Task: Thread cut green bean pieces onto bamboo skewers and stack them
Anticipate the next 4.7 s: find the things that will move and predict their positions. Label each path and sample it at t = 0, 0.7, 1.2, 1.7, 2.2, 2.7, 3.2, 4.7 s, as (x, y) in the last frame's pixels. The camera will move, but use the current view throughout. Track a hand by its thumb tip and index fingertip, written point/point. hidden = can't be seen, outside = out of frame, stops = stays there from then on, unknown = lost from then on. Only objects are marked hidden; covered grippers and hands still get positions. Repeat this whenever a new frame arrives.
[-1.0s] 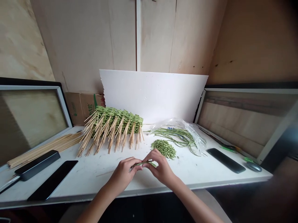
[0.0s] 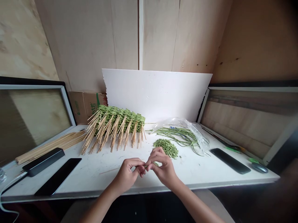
bamboo skewer: (120, 168) (121, 168) (121, 168) (121, 168) (121, 168) (123, 168) (121, 168) (130, 149)
small metal blade: (134, 168) (134, 164) (133, 163) (133, 165) (134, 169) (134, 167) (131, 162) hidden
cut green bean piece: (145, 165) hidden hidden hidden hidden hidden (138, 165) (132, 150)
cut green bean piece: hidden hidden hidden hidden hidden hidden (157, 155) (161, 143)
left hand: (145, 166)/(149, 172) (143, 160)/(146, 162) (140, 161)/(143, 155) (143, 165)/(144, 163) (144, 168)/(147, 175) (145, 163)/(146, 168) (141, 156)/(140, 161) (122, 152)/(123, 154)
right hand: (145, 165)/(146, 168) (152, 158)/(156, 164) (143, 169)/(143, 160) (146, 162)/(145, 161) (146, 166)/(144, 170) (152, 155)/(154, 158) (157, 149)/(156, 159) (161, 144)/(159, 142)

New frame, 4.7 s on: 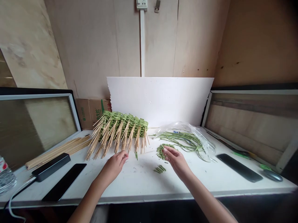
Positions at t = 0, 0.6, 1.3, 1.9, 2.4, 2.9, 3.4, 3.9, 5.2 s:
bamboo skewer: (134, 154) (142, 156) (142, 156) (142, 157) (145, 157) (147, 161) (145, 156) (144, 156) (146, 158)
small metal blade: hidden (128, 163) (128, 164) (129, 164) (130, 164) (135, 170) (133, 166) stops
cut green bean piece: (136, 155) (145, 155) (145, 155) (145, 156) (148, 155) (155, 158) (151, 153) (148, 153) (150, 156)
cut green bean piece: (164, 149) (167, 146) (167, 147) (166, 147) (167, 147) (156, 156) (153, 151) (150, 152) (152, 154)
cut green bean piece: (162, 168) (162, 168) (162, 168) (162, 168) (162, 168) (162, 168) (162, 168) (163, 168) (170, 145)
left hand: (126, 157)/(127, 160) (136, 160)/(136, 161) (136, 160)/(137, 161) (136, 160)/(137, 162) (137, 161)/(139, 162) (141, 164)/(143, 166) (140, 161)/(141, 162) (138, 160)/(139, 161) (140, 162)/(140, 164)
right hand: (165, 150)/(163, 147) (169, 147)/(166, 146) (169, 147)/(167, 147) (168, 148)/(166, 148) (170, 147)/(167, 147) (161, 153)/(160, 155) (160, 154)/(157, 154) (161, 170)/(165, 171) (171, 146)/(169, 145)

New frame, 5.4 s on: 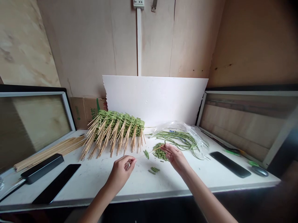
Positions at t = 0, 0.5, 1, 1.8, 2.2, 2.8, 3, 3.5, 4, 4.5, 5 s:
cut green bean piece: (165, 144) (163, 146) (158, 151) (146, 149) (146, 150) (148, 151) (149, 153) (149, 153) (148, 154) (150, 154) hidden
cut green bean piece: (156, 169) (156, 169) (156, 169) (156, 169) (159, 164) (164, 148) (165, 145) (165, 144) (164, 147) (160, 150) (148, 149)
right hand: (166, 144)/(164, 145) (164, 146)/(162, 147) (159, 150)/(157, 151) (157, 169)/(157, 171) (158, 167)/(157, 167) (164, 147)/(161, 149) (167, 144)/(163, 146) (167, 144)/(164, 145) (165, 146)/(162, 147) (161, 149)/(158, 149) (152, 162)/(152, 165)

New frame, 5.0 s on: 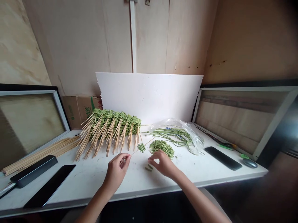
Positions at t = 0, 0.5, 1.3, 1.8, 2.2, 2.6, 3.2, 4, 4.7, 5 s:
bamboo skewer: (136, 152) (137, 153) (139, 155) (139, 155) (139, 156) (140, 157) (133, 150) (138, 154) stops
small metal blade: (123, 162) (124, 163) (125, 164) (125, 165) (126, 167) (128, 168) (121, 161) (124, 165) stops
cut green bean piece: (140, 149) (141, 150) (142, 153) (142, 154) (143, 154) (145, 154) (137, 147) (142, 152) stops
cut green bean piece: (143, 146) (145, 148) (147, 150) (147, 151) (147, 151) hidden hidden hidden hidden hidden
cut green bean piece: (150, 167) (150, 162) (161, 140) (160, 142) (160, 144) (151, 151) (141, 144) (147, 149) stops
cut green bean piece: (148, 169) (148, 169) (148, 169) (148, 169) (148, 169) (148, 169) (148, 169) (162, 140) stops
left hand: (130, 157)/(130, 158) (131, 158)/(131, 160) (132, 160)/(133, 161) (132, 160)/(133, 162) (133, 161)/(134, 163) (135, 162)/(136, 163) (128, 155)/(128, 156) (132, 160)/(132, 161) stops
right hand: (148, 160)/(148, 162) (149, 161)/(150, 164) (163, 140)/(160, 142) (162, 142)/(159, 143) (160, 143)/(157, 145) (152, 149)/(150, 152) (148, 170)/(147, 170) (163, 140)/(161, 141) stops

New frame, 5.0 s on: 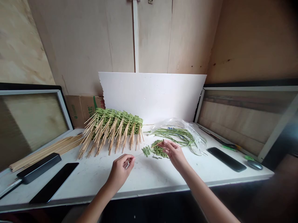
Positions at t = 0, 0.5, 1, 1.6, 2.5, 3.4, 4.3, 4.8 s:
bamboo skewer: (141, 154) (140, 155) (142, 157) (144, 156) (147, 161) (147, 160) (141, 153) (142, 155)
small metal blade: (127, 164) (127, 165) (130, 167) (129, 169) hidden (133, 174) (127, 168) (128, 169)
cut green bean piece: (144, 152) (144, 153) (146, 155) (148, 154) (151, 158) hidden (143, 149) (145, 152)
cut green bean piece: (163, 142) (163, 143) (163, 143) (164, 141) (162, 143) (156, 147) hidden hidden
left hand: (134, 159)/(135, 161) (134, 159)/(135, 161) (135, 161)/(137, 164) (136, 162)/(139, 164) (140, 170)/(144, 168) (141, 167)/(142, 169) (136, 161)/(137, 161) (137, 162)/(138, 162)
right hand: (165, 141)/(163, 142) (164, 142)/(162, 143) (164, 141)/(162, 142) (165, 140)/(164, 140) (166, 141)/(164, 141) (159, 147)/(157, 147) (157, 148)/(155, 149) (158, 156)/(156, 157)

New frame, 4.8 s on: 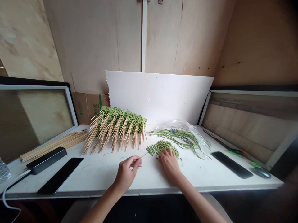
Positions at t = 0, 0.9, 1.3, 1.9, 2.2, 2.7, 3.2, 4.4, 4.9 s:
cut green bean piece: hidden (173, 141) (171, 139) (170, 142) (169, 141) (169, 141) (169, 141) (168, 143) (160, 149)
right hand: (161, 156)/(158, 157) (173, 142)/(174, 139) (173, 140)/(171, 137) (171, 141)/(168, 141) (171, 141)/(168, 141) (171, 142)/(169, 140) (171, 142)/(169, 140) (169, 143)/(167, 142) (161, 149)/(159, 147)

